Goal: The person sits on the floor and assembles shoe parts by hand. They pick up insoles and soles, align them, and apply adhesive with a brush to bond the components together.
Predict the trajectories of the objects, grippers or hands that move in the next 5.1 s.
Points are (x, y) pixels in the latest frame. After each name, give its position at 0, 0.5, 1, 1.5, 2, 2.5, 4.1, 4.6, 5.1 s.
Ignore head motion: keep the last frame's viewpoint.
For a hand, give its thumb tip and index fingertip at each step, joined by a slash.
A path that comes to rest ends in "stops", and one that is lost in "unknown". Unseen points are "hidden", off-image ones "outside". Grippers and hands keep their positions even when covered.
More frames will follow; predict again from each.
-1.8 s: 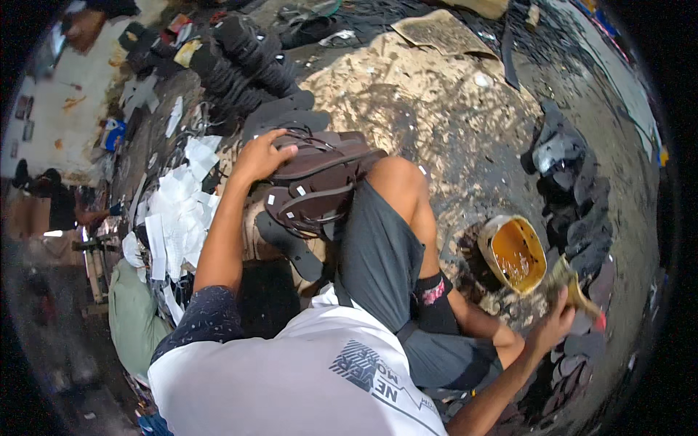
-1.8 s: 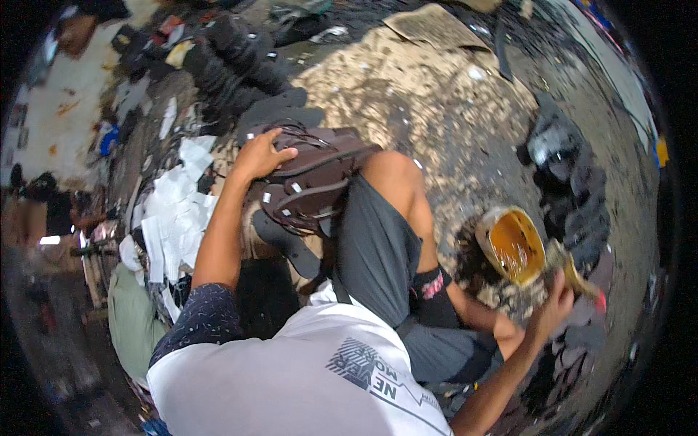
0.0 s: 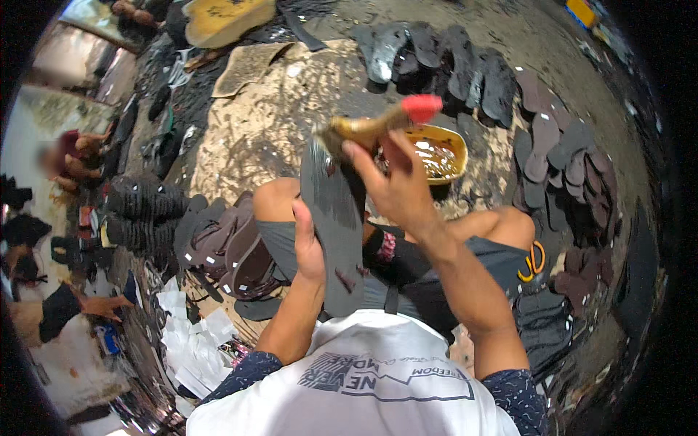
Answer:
wooden brush with red tip: (371, 126) (380, 189) (353, 152) (488, 197) (565, 192) (483, 117) (343, 113) (471, 96) (403, 113)
dark-soled flip-flop: (335, 223) (299, 159) (334, 147) (415, 132) hidden hidden hidden hidden hidden
dark-soled flip-flop: hidden hidden hidden hidden hidden (238, 239) (317, 210) (354, 252) (316, 130)
left hand: (282, 207)/(337, 179) (267, 173)/(313, 147) (291, 153)/(333, 134) (394, 108)/(431, 120) (390, 65)/(403, 77) (251, 239)/(239, 230) (264, 180)/(304, 148) (314, 245)/(364, 229) (284, 135)/(307, 119)
right hand: (349, 159)/(357, 140) (351, 196)/(356, 177) (346, 187)/(345, 169) (468, 208)/(467, 195) (546, 192)/(544, 193) (473, 128)/(475, 135) (313, 140)/(316, 114) (434, 116)/(433, 114) (366, 165)/(365, 140)

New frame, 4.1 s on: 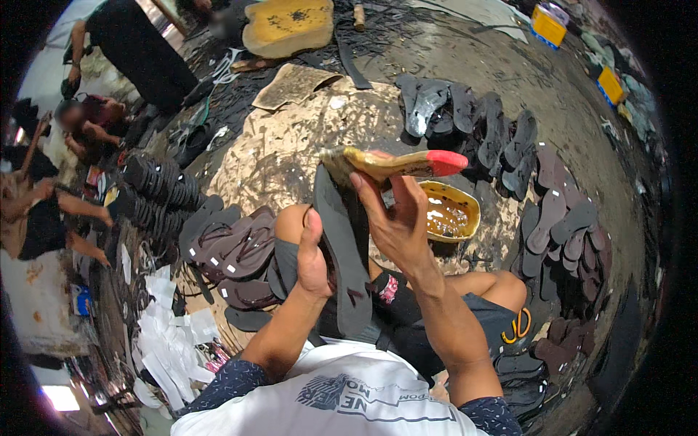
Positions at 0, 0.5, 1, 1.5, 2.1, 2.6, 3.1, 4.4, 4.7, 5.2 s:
wooden brush with red tip: (387, 165) (497, 171) (434, 173) (389, 232) (566, 264) (518, 192) (443, 203) (514, 207) (517, 176) (396, 214)
dark-soled flip-flop: (345, 245) (362, 288) (354, 171) (356, 157) (496, 131) hidden hidden hidden hidden hidden
dark-soled flip-flop: hidden hidden hidden hidden hidden (245, 246) (225, 216) (287, 261) (308, 244) (348, 233)
left hand: (302, 206)/(341, 186) (328, 274)/(375, 269) (326, 168)/(346, 157) (326, 144)/(372, 144) (439, 97)/(433, 105) (276, 272)/(261, 249) (212, 223)/(213, 210) (326, 275)/(313, 232) (302, 212)/(308, 196) (321, 203)/(365, 188)
right hand: (355, 182)/(364, 160) (462, 183)/(459, 180) (391, 212)/(394, 189) (373, 240)/(363, 217) (541, 257)/(555, 243) (503, 196)/(499, 200) (448, 217)/(448, 208) (504, 210)/(502, 205) (499, 186)/(487, 185) (370, 225)/(379, 205)

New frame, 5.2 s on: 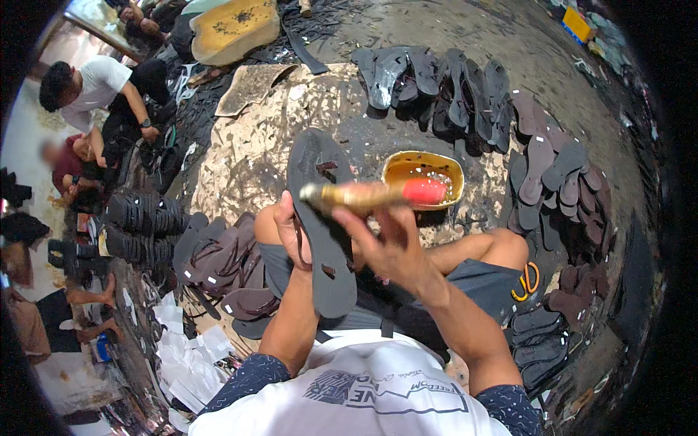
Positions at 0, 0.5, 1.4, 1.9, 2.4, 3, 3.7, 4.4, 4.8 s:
wooden brush with red tip: (365, 195) (412, 146) (424, 167) (407, 218) (553, 200) (502, 153) (518, 144) (436, 158) (483, 173)
dark-soled flip-flop: (323, 223) (360, 250) (357, 164) (379, 150) (445, 78) stops
dark-soled flip-flop: hidden hidden hidden hidden hidden hidden hidden (306, 288) (223, 231)
left hand: (288, 200)/(330, 174) (314, 231)/(361, 207) (329, 158)/(360, 142) (350, 144)/(391, 145) (341, 93)/(344, 86) (252, 269)/(232, 254) (83, 222)/(86, 218) (300, 300)/(305, 267) (230, 252)/(228, 234)
right hand: (341, 212)/(345, 189) (402, 161)/(408, 153) (387, 195)/(397, 179) (385, 239)/(387, 216) (532, 198)/(533, 191) (484, 157)/(484, 161) (503, 147)/(501, 151) (441, 172)/(440, 160) (495, 166)/(502, 156)

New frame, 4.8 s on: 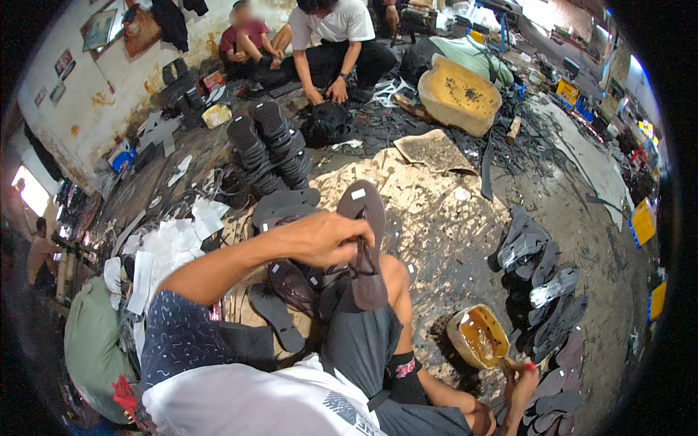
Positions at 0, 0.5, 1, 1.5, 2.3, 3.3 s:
wooden brush with red tip: (513, 364) (533, 349) (513, 317) (507, 304) (450, 359) (545, 399)
dark-soled flip-flop: (363, 245) (359, 308) (417, 294) (429, 328) (460, 277) hidden
left hand: (352, 263)/(363, 250) (367, 325)/(383, 299) (416, 257)/(439, 266) (418, 283)/(456, 298) (452, 247)/(482, 262) (404, 200)/(406, 199)
right hand: (524, 366)/(533, 364) (525, 348)/(523, 348) (488, 312)/(497, 303) (483, 307)/(499, 300) (431, 348)/(448, 340) (538, 394)/(527, 400)

